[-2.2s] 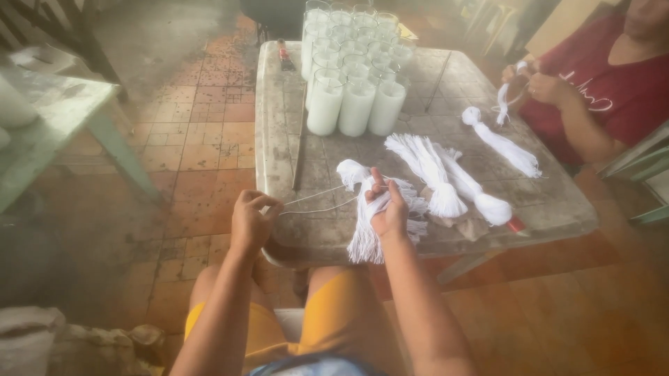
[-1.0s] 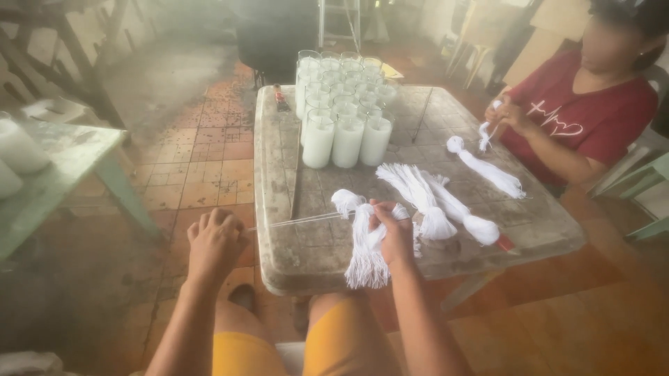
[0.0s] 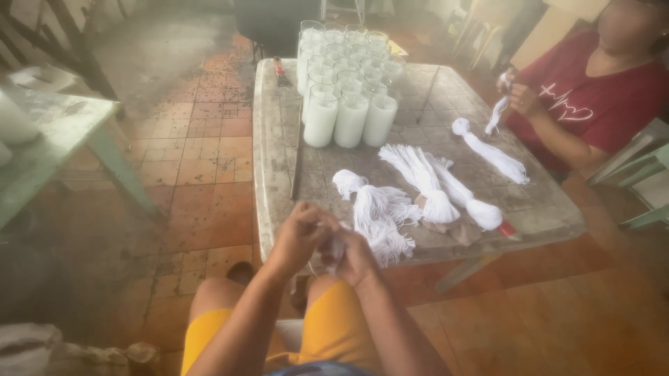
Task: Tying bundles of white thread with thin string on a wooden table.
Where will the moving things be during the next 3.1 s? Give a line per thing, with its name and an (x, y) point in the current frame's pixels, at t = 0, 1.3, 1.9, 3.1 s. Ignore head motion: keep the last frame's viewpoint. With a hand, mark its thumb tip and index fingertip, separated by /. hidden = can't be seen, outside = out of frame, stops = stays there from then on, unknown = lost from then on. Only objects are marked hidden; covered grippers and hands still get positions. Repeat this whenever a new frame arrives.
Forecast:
thin white thread bundle: (337, 251) (346, 252) (346, 249) (427, 182)
thin white string: (314, 263) (336, 218) (339, 221) hidden
left hand: (330, 226)/(332, 227) (331, 222)/(330, 224) (330, 217)/(330, 217) (338, 220)/(340, 214)
right hand: (331, 222)/(326, 228) (339, 220)/(336, 221) (347, 218)/(348, 225) (404, 167)/(438, 156)

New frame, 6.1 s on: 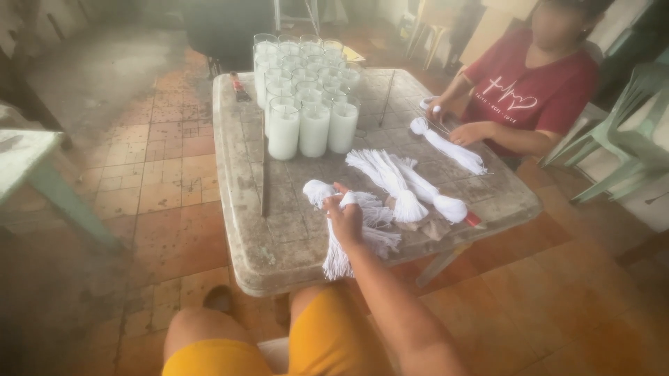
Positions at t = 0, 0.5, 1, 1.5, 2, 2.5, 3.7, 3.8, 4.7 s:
thin white thread bundle: (348, 201) (349, 200) (356, 208) (321, 238) (336, 230) (331, 258) (330, 204) (330, 203) (348, 259)
thin white string: hidden hidden (256, 227) (290, 243) (300, 240) (305, 230) (286, 225) stops
right hand: (326, 198)/(335, 186) (326, 199)/(335, 187) (332, 199)/(327, 199) (294, 243)/(288, 248) (313, 230)/(311, 237) (323, 219)/(321, 225) (317, 203)/(320, 204) (318, 201)/(321, 205) (315, 204)/(318, 212)

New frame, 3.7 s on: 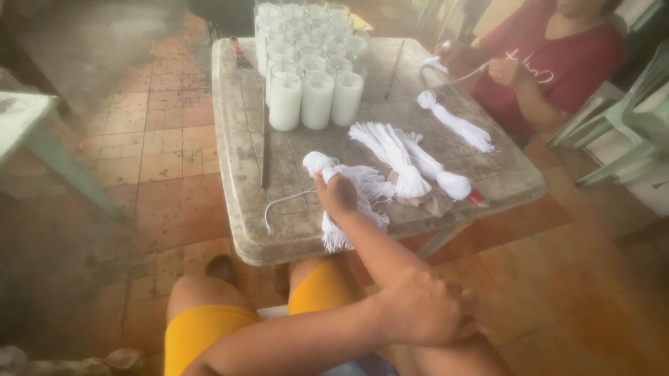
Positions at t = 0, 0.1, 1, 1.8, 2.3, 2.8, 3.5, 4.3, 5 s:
thin white thread bundle: (329, 178) (330, 177) (346, 234) (348, 200) (346, 204) (340, 206) (358, 208) (334, 212) (296, 260)
thin white string: (284, 198) (283, 199) (279, 200) (285, 191) (295, 194) (288, 200) (287, 192) (301, 209) (297, 196)
left hand: (483, 330)/(456, 309) (481, 332)/(460, 316) (350, 197)/(352, 195) (246, 196)/(244, 195) (255, 202)/(254, 202) (244, 213)/(243, 209) (236, 209)/(236, 206) (303, 211)/(305, 207) (294, 202)/(291, 204)
right hand: (317, 176)/(320, 178) (317, 175)/(320, 179) (314, 177)/(317, 186) (362, 168)/(361, 173) (365, 168)/(362, 172) (348, 169)/(344, 175) (373, 167)/(377, 168) (300, 208)/(301, 211) (298, 207)/(297, 208)

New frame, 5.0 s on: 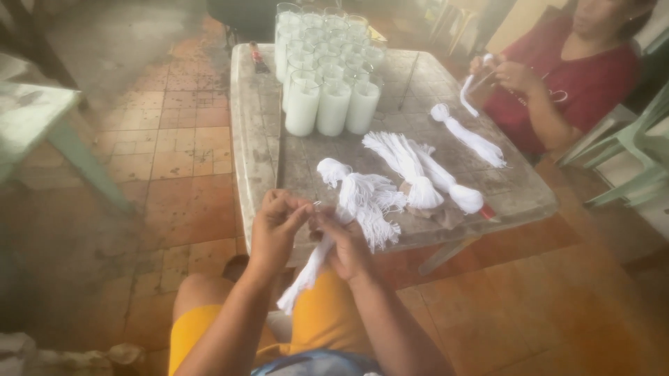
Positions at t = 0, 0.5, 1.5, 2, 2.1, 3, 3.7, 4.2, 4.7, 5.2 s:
thin white thread bundle: (311, 267) (352, 222) (323, 258) (357, 233) (364, 232) (348, 233) (394, 227) (395, 173) (382, 205) (387, 205)
left hand: (313, 210)/(310, 212) (318, 222)/(318, 224) (329, 215)/(329, 218) (337, 238)/(338, 239) (329, 233)/(330, 232) (345, 212)/(342, 200) (372, 243)/(378, 248) (319, 180)/(323, 178) (324, 180)/(325, 181) (228, 163)/(221, 163)
right hand: (316, 216)/(315, 217) (327, 212)/(326, 217) (320, 259)/(326, 261) (385, 201)/(360, 178) (374, 210)/(365, 180) (312, 249)/(342, 184) (409, 204)/(409, 175) (378, 167)/(402, 144) (345, 182)/(359, 161) (352, 183)/(368, 162)

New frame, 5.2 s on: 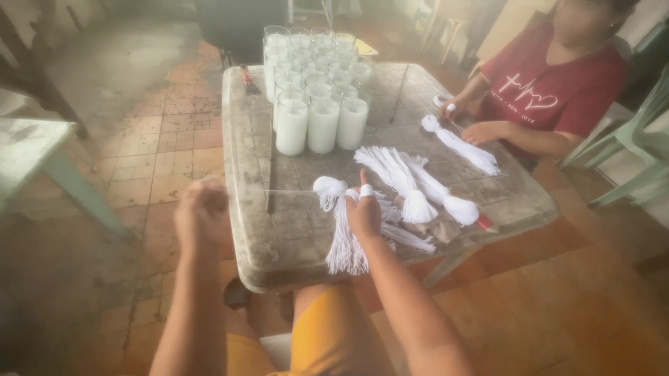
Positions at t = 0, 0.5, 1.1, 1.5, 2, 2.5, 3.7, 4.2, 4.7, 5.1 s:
thin white thread bundle: (382, 219) (328, 229) (356, 210) (363, 233) (362, 235) (363, 235) (344, 232) (352, 232) (341, 245) (351, 235)
thin white string: (272, 191) (229, 262) (323, 215) (314, 216) (310, 218) (319, 216) (263, 236) (316, 231) (318, 225) (325, 229)
left hand: (217, 187)/(210, 187) (307, 234)/(313, 226) (325, 229)/(320, 221) (252, 221)/(250, 220) (263, 224)/(263, 224) (286, 233)/(285, 233) (325, 220)/(329, 217) (313, 239)/(312, 241) (310, 226)/(307, 230) (320, 234)/(317, 236)
right hand: (346, 199)/(361, 177) (300, 237)/(301, 216) (331, 211)/(330, 214) (381, 191)/(384, 206) (385, 194)/(384, 201) (385, 194)/(385, 201) (314, 229)/(318, 232) (322, 230)/(319, 235) (319, 231)/(319, 232) (327, 225)/(326, 228)

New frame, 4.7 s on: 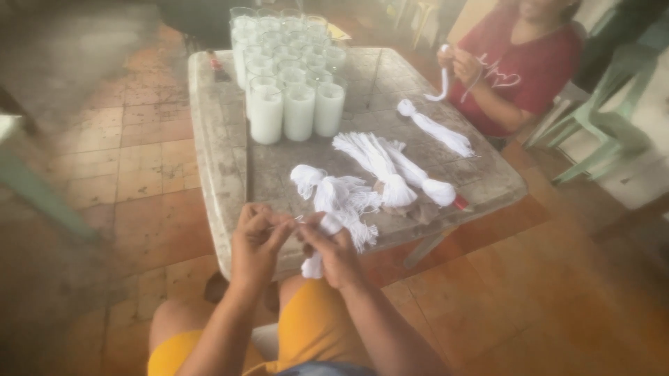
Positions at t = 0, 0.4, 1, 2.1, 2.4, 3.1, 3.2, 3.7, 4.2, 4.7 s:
thin white thread bundle: (324, 238) (333, 227) (325, 243) (406, 224) (366, 349) (454, 313) (460, 250) (335, 186) (348, 185) (347, 188)
thin white string: (299, 219) (307, 223) (319, 223) (356, 227) hidden hidden hidden hidden hidden hidden
left hand: (291, 221)/(288, 225) (302, 228)/(300, 231) (309, 224)/(309, 225) (308, 241)/(309, 244) (291, 233)/(293, 233) (288, 234)/(293, 233) (289, 231)/(293, 232) (289, 229)/(292, 223) (291, 201)/(293, 196) (306, 187)/(309, 184)
right hand: (300, 226)/(301, 226) (309, 219)/(308, 222) (338, 210)/(334, 221) (447, 192)/(451, 155) (450, 282)/(438, 277) (472, 307)/(502, 313) (471, 205)/(498, 207) (311, 202)/(328, 172) (319, 190)/(327, 180) (322, 192)/(327, 181)

